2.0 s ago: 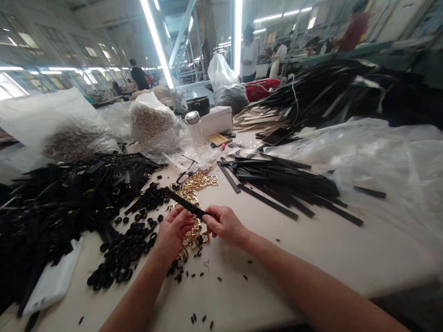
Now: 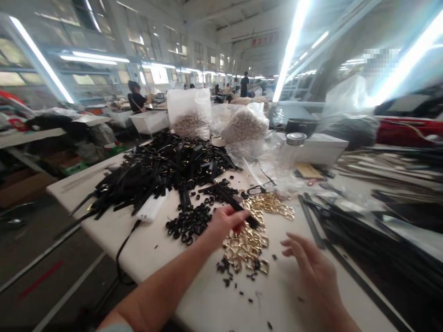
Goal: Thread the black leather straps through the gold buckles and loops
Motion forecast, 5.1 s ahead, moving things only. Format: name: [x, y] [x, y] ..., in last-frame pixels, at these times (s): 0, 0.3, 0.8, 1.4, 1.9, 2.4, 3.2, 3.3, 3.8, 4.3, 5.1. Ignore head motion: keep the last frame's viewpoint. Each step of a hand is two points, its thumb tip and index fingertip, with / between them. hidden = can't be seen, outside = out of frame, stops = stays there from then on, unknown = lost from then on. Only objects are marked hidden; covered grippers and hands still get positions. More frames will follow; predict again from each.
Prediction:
black leather strap: [311, 221] [311, 221] [307, 220] [309, 223] [283, 234] [278, 232] [259, 239] [261, 241] [271, 251] [276, 254] [276, 251]
left hand: [247, 212]/[245, 216] [179, 175]/[187, 177] [262, 236]/[264, 225] [263, 239]/[266, 233] [264, 241]/[260, 224] [261, 237]/[257, 220] [257, 227]/[249, 221] [258, 228]/[250, 219] [260, 236]/[259, 226] [261, 242]/[266, 245] [260, 235]/[256, 240]
right hand: [290, 241]/[286, 235] [332, 239]/[327, 233] [311, 240]/[311, 241] [306, 236]/[308, 240] [274, 230]/[268, 239] [306, 226]/[296, 240] [267, 247]/[274, 260] [264, 247]/[267, 244] [264, 244]/[261, 244] [264, 245]/[268, 254] [265, 245]/[263, 239]

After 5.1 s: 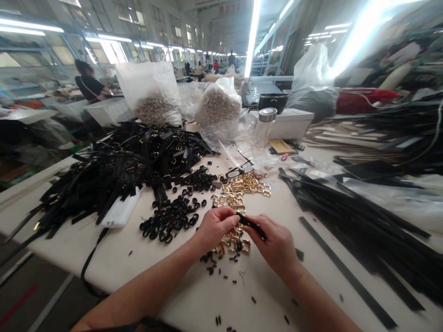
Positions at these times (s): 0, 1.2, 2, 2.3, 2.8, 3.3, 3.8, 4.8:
black leather strap: [258, 230] [261, 229] [263, 228] [262, 229] [259, 235] [256, 235] [264, 217] [258, 226]
small black keeper loop: hidden hidden [226, 201] [240, 213] [241, 222] [244, 226] [252, 207] [244, 216]
left hand: [241, 218]/[237, 224] [187, 191]/[190, 189] [228, 204]/[221, 202] [240, 215]/[232, 213] [244, 227]/[239, 218] [246, 227]/[243, 222] [240, 225]/[236, 220] [237, 213]/[232, 205]
right hand: [246, 227]/[245, 221] [250, 223]/[251, 226] [252, 220]/[252, 223] [250, 221]/[250, 223] [246, 225]/[245, 227] [243, 228]/[240, 224] [258, 215]/[255, 216] [250, 223]/[245, 222]

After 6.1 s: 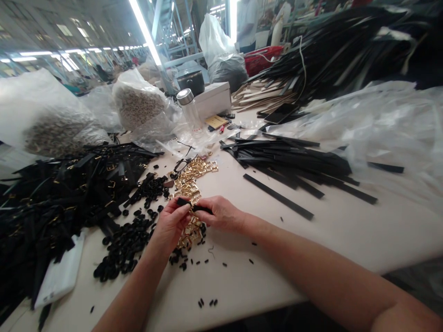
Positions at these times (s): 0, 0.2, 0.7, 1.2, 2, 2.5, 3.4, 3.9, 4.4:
black leather strap: [206, 209] [204, 212] [209, 208] [201, 206] [198, 209] [196, 202] [195, 212] [195, 191] [202, 173]
small black keeper loop: [198, 207] [197, 209] [195, 207] [194, 205] hidden hidden hidden [194, 190] [200, 188]
gold buckle: [192, 205] [192, 207] [194, 208] [187, 203] [193, 207] [196, 201] [191, 218] [195, 218] [198, 205]
left hand: [191, 206]/[187, 200] [192, 206]/[188, 202] [193, 209]/[191, 205] [188, 204]/[184, 202] [191, 208]/[188, 207] [188, 206]/[187, 205] [192, 215]/[192, 212] [192, 207]/[191, 206] [198, 209]/[197, 208]
right hand: [196, 214]/[195, 218] [193, 215]/[198, 220] [194, 208]/[206, 218] [199, 210]/[198, 214] [198, 211]/[200, 215] [197, 205]/[200, 210] [196, 208]/[206, 212] [190, 213]/[189, 208] [193, 203]/[197, 203]

